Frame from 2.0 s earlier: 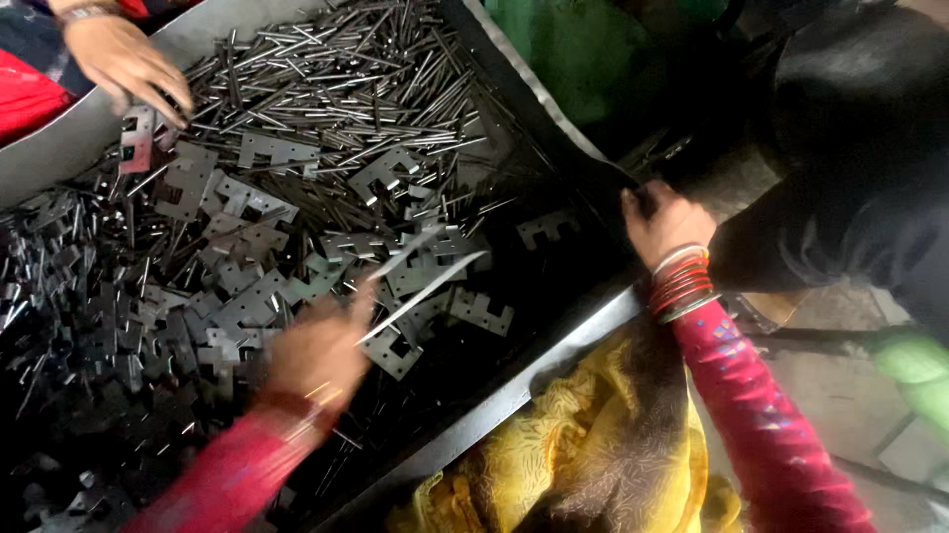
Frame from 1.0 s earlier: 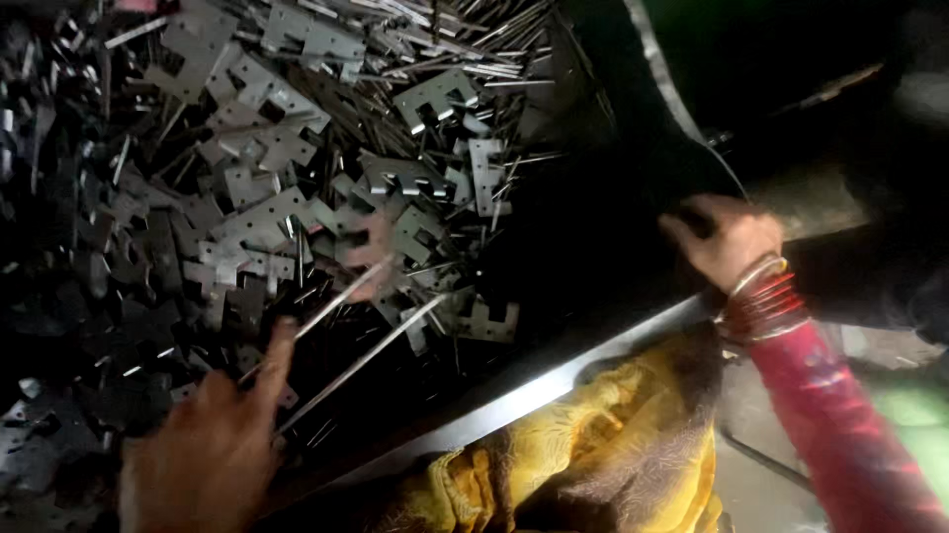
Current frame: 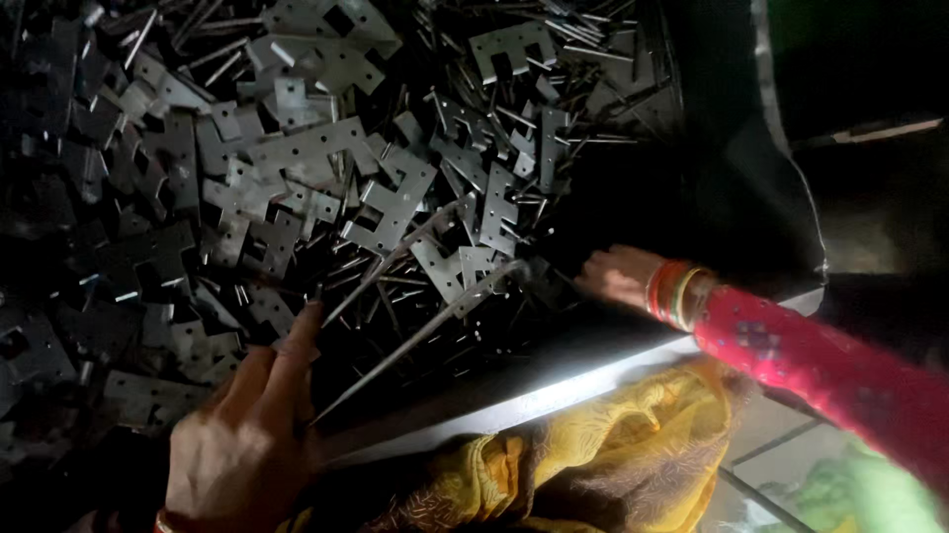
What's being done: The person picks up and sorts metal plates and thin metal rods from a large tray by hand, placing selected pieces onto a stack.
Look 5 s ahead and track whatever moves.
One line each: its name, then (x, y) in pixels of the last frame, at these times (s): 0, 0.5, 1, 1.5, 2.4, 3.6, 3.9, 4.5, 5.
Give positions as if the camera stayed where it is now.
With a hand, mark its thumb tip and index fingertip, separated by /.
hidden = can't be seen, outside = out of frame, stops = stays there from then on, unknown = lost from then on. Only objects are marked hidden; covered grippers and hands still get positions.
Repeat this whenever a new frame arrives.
long U-shaped metal tongs: (329, 363) (309, 372) (251, 377) (64, 380) (85, 289) (79, 372) stops
notched steel hinge plate: hidden (588, 270) (513, 304) hidden hidden (645, 281) (467, 303) (450, 314) (562, 328)
tabbed steel hinge plate: hidden hidden hidden hidden hidden (261, 201) (291, 261) (298, 249) (357, 287)
left hand: (295, 382)/(308, 305) (295, 365)/(297, 300) (270, 344)/(254, 277) (188, 310)/(141, 266) (156, 270)/(126, 265) (278, 255)/(250, 223) (248, 271)/(286, 246) (252, 240)/(271, 233) (330, 288)/(346, 261)
right hand: (609, 288)/(595, 279) (632, 266)/(634, 265) (498, 369)/(499, 364) (513, 360)/(493, 350) (506, 357)/(485, 340) (715, 287)/(681, 251) (424, 337)/(437, 325) (429, 352)/(448, 329) (576, 304)/(541, 289)

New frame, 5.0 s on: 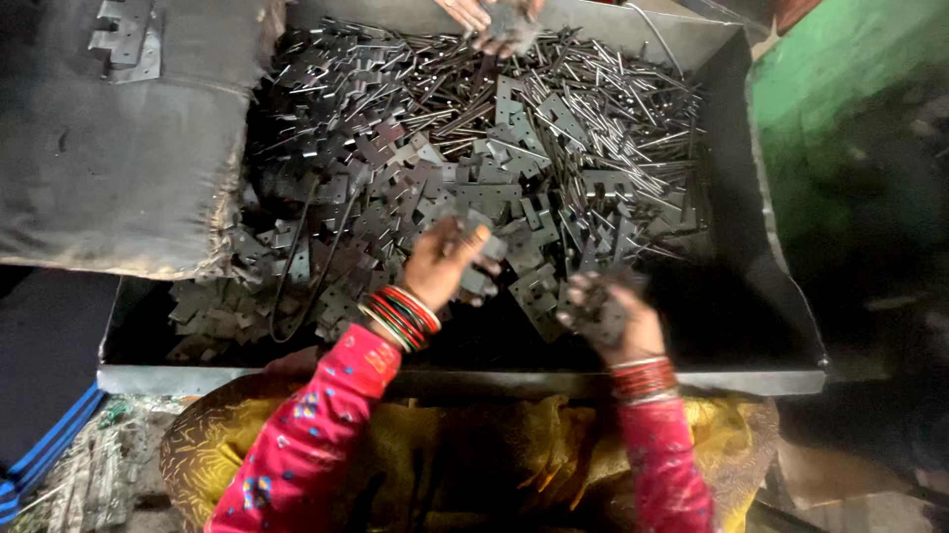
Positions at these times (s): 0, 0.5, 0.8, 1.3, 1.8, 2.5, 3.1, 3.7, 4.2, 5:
notched steel hinge plate: (601, 311) (515, 261) (446, 195) (129, 154) (131, 171) (131, 171) (131, 171) hidden hidden hidden
tabbed steel hinge plate: (477, 255) (508, 249) (440, 198) (120, 155) (110, 169) (110, 169) (110, 169) hidden hidden hidden
notched steel hinge plate: hidden hidden hidden (533, 269) (616, 294) (528, 277) (551, 296) (491, 236) (165, 129) (128, 113)
tabbed steel hinge plate: hidden hidden hidden hidden hidden hidden (511, 261) (485, 239) (157, 133) (122, 118)
notched steel hinge plate: hidden hidden hidden hidden hidden hidden hidden hidden (525, 259) (587, 289)
left hand: (478, 237)/(480, 233) (499, 267)/(497, 244) (444, 251)/(440, 216) (148, 156)/(115, 129) (457, 302)/(438, 292) (464, 286)/(443, 278) (518, 290)/(511, 261) (470, 262)/(473, 232) (154, 150)/(142, 124) (439, 240)/(439, 235)
right hand: (617, 281)/(593, 276) (556, 275)/(557, 286) (523, 299)/(542, 282) (520, 304)/(538, 290) (653, 304)/(626, 279) (504, 302)/(533, 297) (556, 284)/(540, 278) (515, 283)/(541, 252) (524, 286)/(541, 271) (588, 283)/(575, 270)

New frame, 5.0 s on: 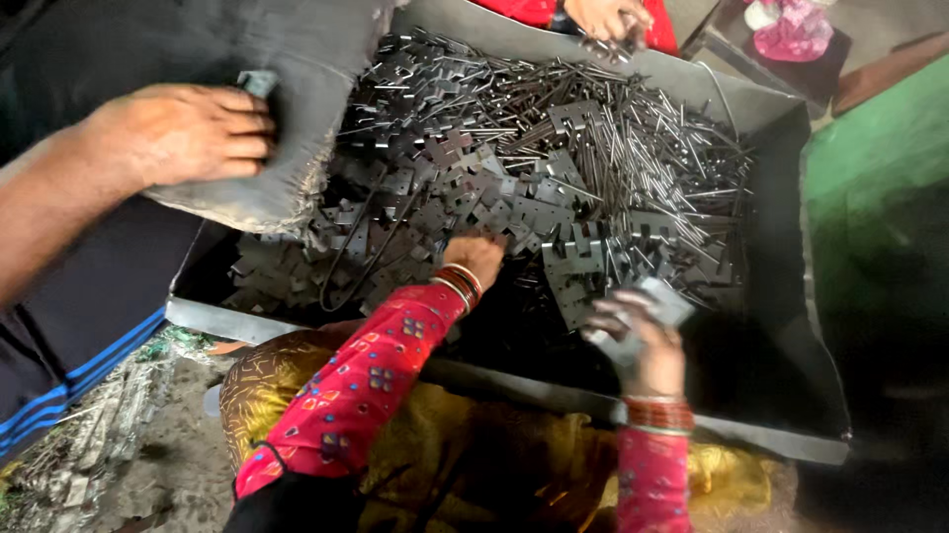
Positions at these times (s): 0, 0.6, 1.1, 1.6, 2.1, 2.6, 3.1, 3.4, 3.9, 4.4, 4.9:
notched steel hinge plate: (641, 320) (587, 325) (611, 318) (415, 116) (263, 117) (263, 117) hidden hidden hidden hidden hidden
tabbed steel hinge plate: hidden (514, 216) (586, 288) (409, 116) (247, 114) (247, 114) hidden hidden hidden hidden hidden
notched steel hinge plate: hidden hidden hidden hidden (580, 293) (628, 296) (540, 303) (640, 324) (608, 329) (438, 90) (254, 111)
tabbed steel hinge plate: hidden hidden hidden hidden hidden hidden (550, 199) (539, 157) (601, 317) (424, 94) (253, 101)
thin steel hinge pin: hidden hidden hidden hidden hidden hidden hidden (581, 338) (470, 281) (346, 217) (205, 145)
left hand: (494, 252)/(494, 247) (529, 240)/(509, 235) (597, 313)/(582, 277) (413, 131)/(412, 142) (435, 161)/(432, 141) (519, 251)/(517, 244) (535, 168)/(537, 185) (520, 145)/(519, 136) (604, 365)/(590, 319) (410, 126)/(416, 107) (398, 142)/(376, 137)
right hand: (638, 317)/(626, 302) (554, 332)/(573, 324) (625, 311)/(601, 308) (562, 314)/(587, 290) (560, 303)/(580, 289) (602, 309)/(599, 299) (553, 314)/(542, 295) (618, 316)/(620, 305) (637, 316)/(593, 303) (556, 297)/(567, 285) (548, 297)/(564, 266)

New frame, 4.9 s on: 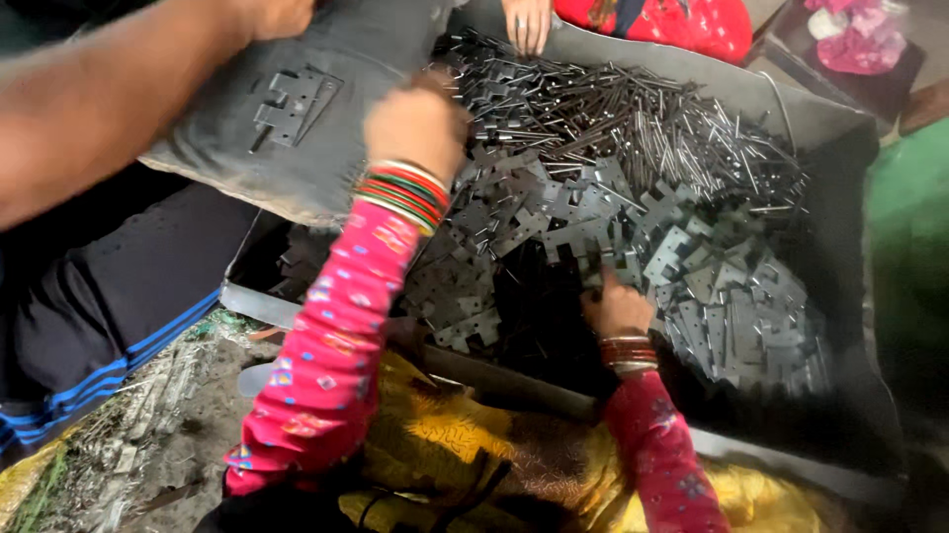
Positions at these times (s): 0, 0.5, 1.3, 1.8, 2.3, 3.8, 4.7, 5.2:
notched steel hinge plate: hidden hidden (776, 286) (538, 312) (701, 349) (320, 105) (320, 105) hidden
tabbed steel hinge plate: hidden hidden (555, 261) (572, 235) (603, 225) (303, 102) (303, 102) hidden
notched steel hinge plate: hidden hidden hidden hidden hidden (618, 221) (665, 301) (619, 300)
tabbed steel hinge plate: hidden hidden hidden hidden hidden hidden (580, 181) (616, 268)
thin steel hinge pin: hidden hidden hidden hidden hidden hidden (618, 314) (525, 262)
left hand: (448, 132)/(427, 126) (496, 291)/(494, 267) (551, 269)/(551, 251) (583, 207)/(578, 219) (591, 229)/(595, 217) (520, 260)/(524, 244) (578, 169)/(582, 157) (597, 286)/(593, 273)
right hand: (587, 295)/(606, 265) (585, 317)/(591, 305) (744, 327)/(751, 303) (545, 326)/(542, 314) (721, 320)/(702, 320) (605, 244)/(626, 227) (660, 288)/(654, 280) (646, 303)/(632, 294)

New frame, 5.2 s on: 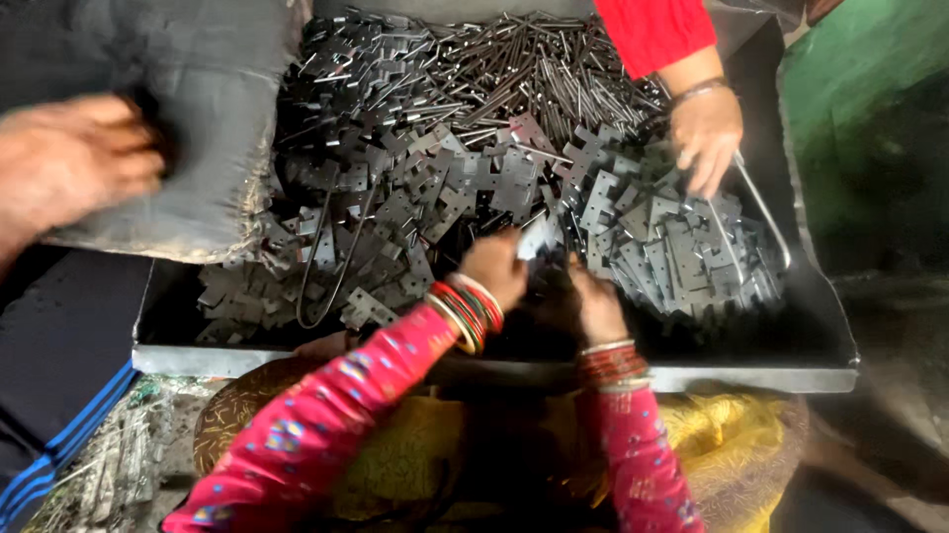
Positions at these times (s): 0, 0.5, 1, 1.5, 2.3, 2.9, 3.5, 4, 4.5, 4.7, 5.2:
notched steel hinge plate: (555, 266) (179, 82) (183, 135) hidden hidden hidden hidden hidden hidden hidden hidden
tabbed steel hinge plate: (538, 237) (171, 87) (162, 133) hidden hidden hidden hidden hidden hidden hidden hidden
thin steel hinge pin: (451, 251) (315, 214) (139, 166) hidden hidden hidden hidden hidden hidden hidden hidden
notched steel hinge plate: hidden (571, 255) (599, 241) (504, 296) (580, 299) (343, 99) (170, 107) (170, 107) hidden hidden hidden
tabbed steel hinge plate: hidden hidden hidden hidden (506, 249) (332, 100) (153, 107) (153, 107) hidden hidden hidden
notched steel hinge plate: hidden hidden hidden hidden hidden hidden (598, 267) (570, 305) (513, 304) (594, 281) (598, 317)
left hand: (525, 259)/(518, 247) (176, 116)/(170, 109) (434, 274)/(430, 265) (449, 287)/(443, 281) (514, 226)/(518, 226) (311, 149)/(303, 154) (447, 259)/(447, 255) (452, 327)/(450, 320) (419, 326)/(435, 315) (473, 270)/(473, 285) (553, 305)/(524, 284)
right hand: (578, 264)/(566, 257) (561, 277)/(579, 277) (619, 268)/(631, 233) (501, 299)/(506, 291) (600, 282)/(577, 269) (586, 290)/(609, 290) (628, 273)/(633, 272) (563, 284)/(551, 277) (515, 311)/(519, 304) (580, 275)/(585, 266) (591, 318)/(594, 295)

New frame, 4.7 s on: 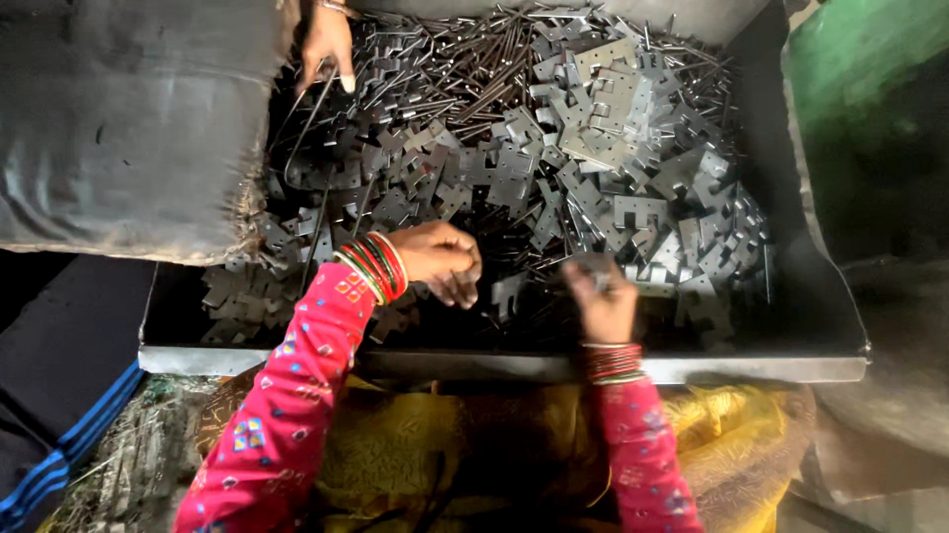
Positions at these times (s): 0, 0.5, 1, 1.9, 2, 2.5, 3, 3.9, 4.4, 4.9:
notched steel hinge plate: (590, 274) (595, 311) (593, 306) (168, 84) (173, 105) (184, 119) hidden hidden hidden hidden
tabbed steel hinge plate: (466, 277) (483, 276) (497, 276) (161, 87) (163, 105) (165, 118) hidden hidden hidden hidden
notched steel hinge plate: hidden hidden hidden hidden (612, 247) (635, 277) (451, 311) (564, 269) (209, 62) (160, 113)
tabbed steel hinge plate: hidden hidden hidden hidden hidden hidden hidden (524, 219) (201, 68) (138, 118)
notched steel hinge plate: hidden hidden hidden hidden hidden hidden hidden hidden (659, 261) (612, 284)
left hand: (466, 266)/(467, 281) (548, 299)/(519, 278) (499, 285)/(493, 280) (176, 129)/(163, 106) (173, 121)/(138, 91) (385, 226)/(379, 218) (394, 216)/(390, 215) (506, 266)/(517, 231) (209, 125)/(200, 105) (446, 217)/(424, 205)
right hand: (574, 268)/(579, 259) (587, 311)/(590, 288) (597, 289)/(592, 281) (574, 260)/(591, 250) (579, 259)/(595, 253) (660, 278)/(646, 260) (459, 320)/(453, 304) (576, 240)/(557, 237) (622, 274)/(645, 266) (604, 288)/(601, 267)

